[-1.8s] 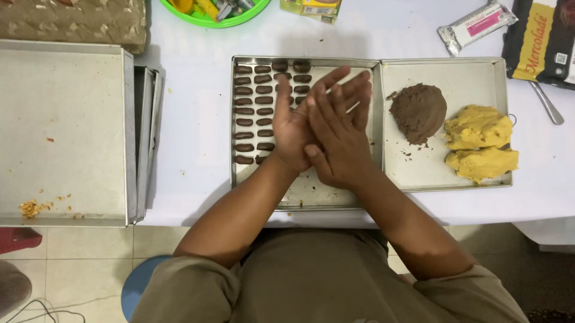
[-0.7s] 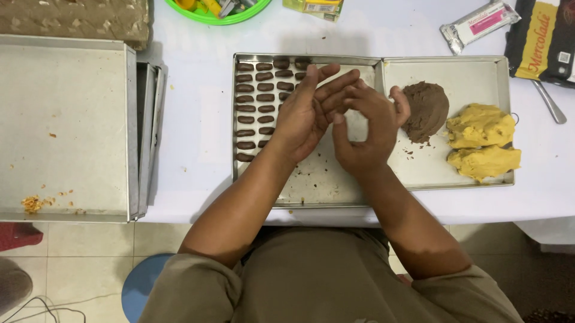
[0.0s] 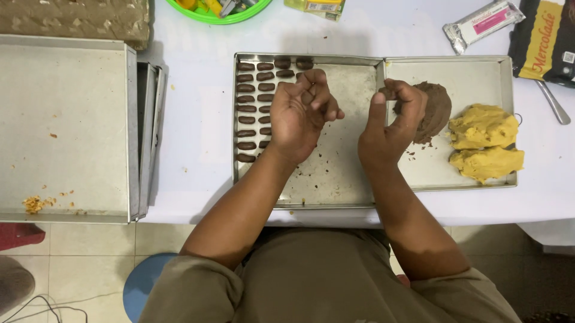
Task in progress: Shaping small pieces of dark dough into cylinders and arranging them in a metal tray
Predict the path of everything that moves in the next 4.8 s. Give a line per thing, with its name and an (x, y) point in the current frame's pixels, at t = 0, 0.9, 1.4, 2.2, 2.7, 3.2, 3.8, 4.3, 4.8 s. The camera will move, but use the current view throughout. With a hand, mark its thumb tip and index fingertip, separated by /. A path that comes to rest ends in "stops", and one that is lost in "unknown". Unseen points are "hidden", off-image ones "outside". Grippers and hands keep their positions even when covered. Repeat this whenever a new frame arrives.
small dark dough lump: (386, 93) hidden hidden (362, 103) stops
left hand: (300, 83)/(323, 80) (287, 68)/(336, 49) (301, 74)/(360, 64) (260, 71)/(329, 40) (243, 65)/(314, 29) (249, 65)/(316, 31) (244, 67)/(314, 32) stops
right hand: (384, 92)/(388, 85) (326, 120)/(331, 82) (306, 163)/(312, 125) (324, 133)/(325, 94) (311, 141)/(316, 96) (301, 160)/(299, 115) (309, 142)/(311, 98) (301, 159)/(297, 112) (303, 150)/(303, 106)

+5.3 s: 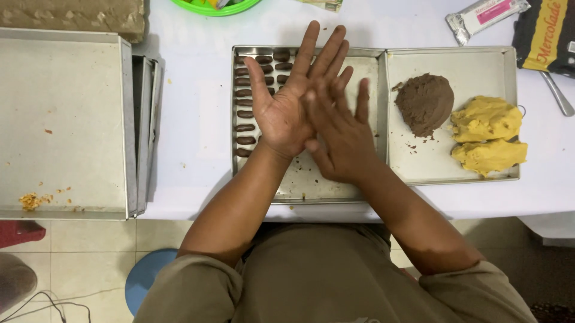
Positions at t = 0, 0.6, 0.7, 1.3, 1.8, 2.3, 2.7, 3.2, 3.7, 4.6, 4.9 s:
small dark dough cylinder: hidden (302, 109) (302, 109) (309, 117) (313, 122) (312, 122) (312, 124) (311, 117) (296, 111) (300, 113) (307, 115)
left hand: (244, 60)/(316, 26) (262, 53)/(326, 30) (266, 51)/(329, 30) (278, 50)/(349, 45) (293, 54)/(360, 58) (280, 54)/(354, 49) (282, 55)/(354, 51) (264, 54)/(337, 40) (245, 61)/(313, 27) (241, 62)/(317, 27) (247, 58)/(334, 30)
right hand: (307, 141)/(310, 94) (314, 134)/(310, 97) (319, 123)/(319, 87) (310, 128)/(314, 100) (308, 130)/(313, 106) (304, 131)/(312, 108) (307, 128)/(314, 111) (310, 130)/(315, 96) (303, 143)/(298, 106) (302, 149)/(302, 101) (318, 129)/(313, 91)

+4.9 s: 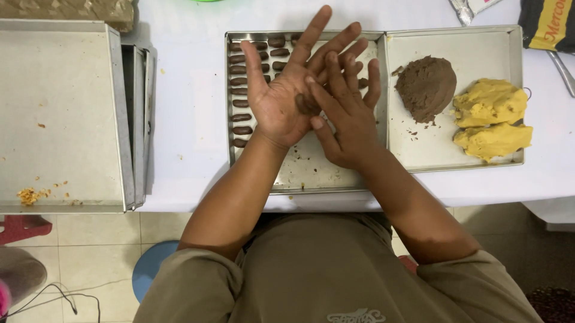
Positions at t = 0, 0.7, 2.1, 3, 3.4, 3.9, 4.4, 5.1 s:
small dark dough cylinder: (303, 103) (308, 104) (280, 138) stops
left hand: (237, 44)/(328, 11) (250, 71)/(326, 14) (136, 61)/(177, 24) (148, 63)/(187, 27) (147, 67)/(183, 23) (148, 65)/(185, 20) (149, 64)/(189, 20) (144, 69)/(186, 22)
right hand: (314, 117)/(308, 78) (312, 105)/(313, 101) (277, 136)/(279, 135) (363, 91)/(351, 69) (357, 93)/(355, 80) (450, 106)/(461, 102) (411, 116)/(445, 106) (424, 125)/(429, 125)

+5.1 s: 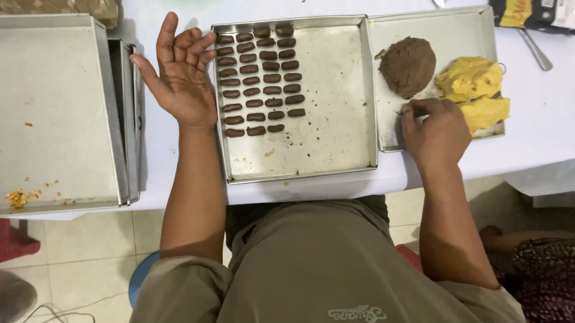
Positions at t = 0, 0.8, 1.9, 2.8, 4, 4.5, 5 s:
small dark dough lump: hidden hidden (401, 110) hidden hidden hidden (296, 77)
left hand: (134, 62)/(173, 15) (134, 60)/(174, 16) (131, 55)/(169, 15) (230, 47)/(265, 57) (239, 58)/(297, 29) (226, 58)/(288, 6) (221, 63)/(281, 12)
right hand: (410, 106)/(414, 106) (408, 117)/(409, 117) (402, 116)/(405, 107) (290, 120)/(284, 100) (297, 131)/(283, 84) (304, 113)/(297, 69) (304, 110)/(299, 63)

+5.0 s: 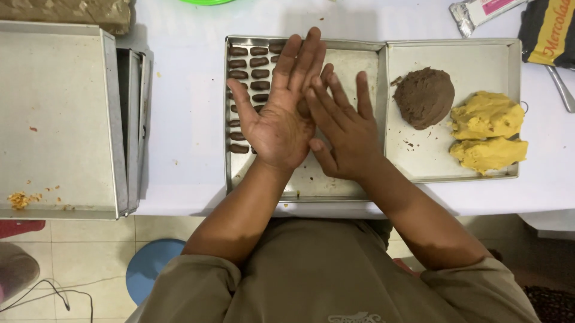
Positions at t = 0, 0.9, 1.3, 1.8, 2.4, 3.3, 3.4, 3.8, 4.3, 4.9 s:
small dark dough lump: (305, 109) (309, 107) (311, 106) (311, 119) (334, 107) (323, 101) (324, 101) (328, 106) (327, 105) (321, 104)
left hand: (229, 82)/(296, 36) (226, 81)/(295, 37) (232, 85)/(303, 40) (254, 80)/(324, 47) (330, 112)/(334, 87) (325, 112)/(330, 89) (325, 111)/(329, 89) (322, 108)/(325, 100) (321, 108)/(322, 99) (318, 108)/(319, 94)
right hand: (311, 141)/(310, 92) (299, 171)/(283, 130) (319, 127)/(314, 90) (312, 124)/(316, 118) (325, 114)/(349, 98) (331, 111)/(334, 104) (334, 110)/(335, 107) (345, 109)/(346, 102) (338, 110)/(337, 96) (332, 112)/(334, 105)

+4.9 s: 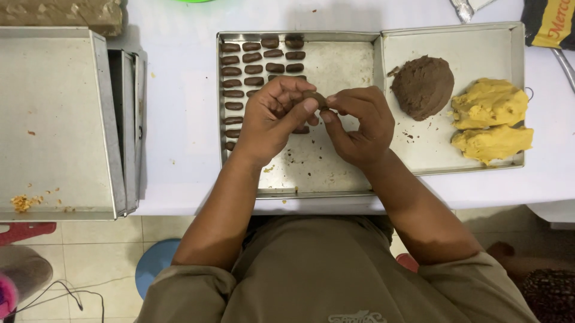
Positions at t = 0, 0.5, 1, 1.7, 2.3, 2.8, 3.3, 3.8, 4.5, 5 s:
left hand: (313, 104)/(314, 89) (311, 103)/(311, 88) (314, 104)/(314, 88) (305, 91)/(310, 93) (325, 114)/(323, 92) (228, 75)/(304, 51) (200, 75)/(275, 31) (175, 80)/(241, 24) (198, 76)/(276, 30) (159, 77)/(225, 16)
right hand: (327, 108)/(328, 100) (327, 108)/(326, 99) (332, 105)/(335, 96) (466, 104)/(461, 115) (327, 125)/(346, 97) (282, 127)/(272, 108) (273, 144)/(268, 94) (267, 157)/(263, 108) (266, 155)/(271, 99) (270, 161)/(258, 121)

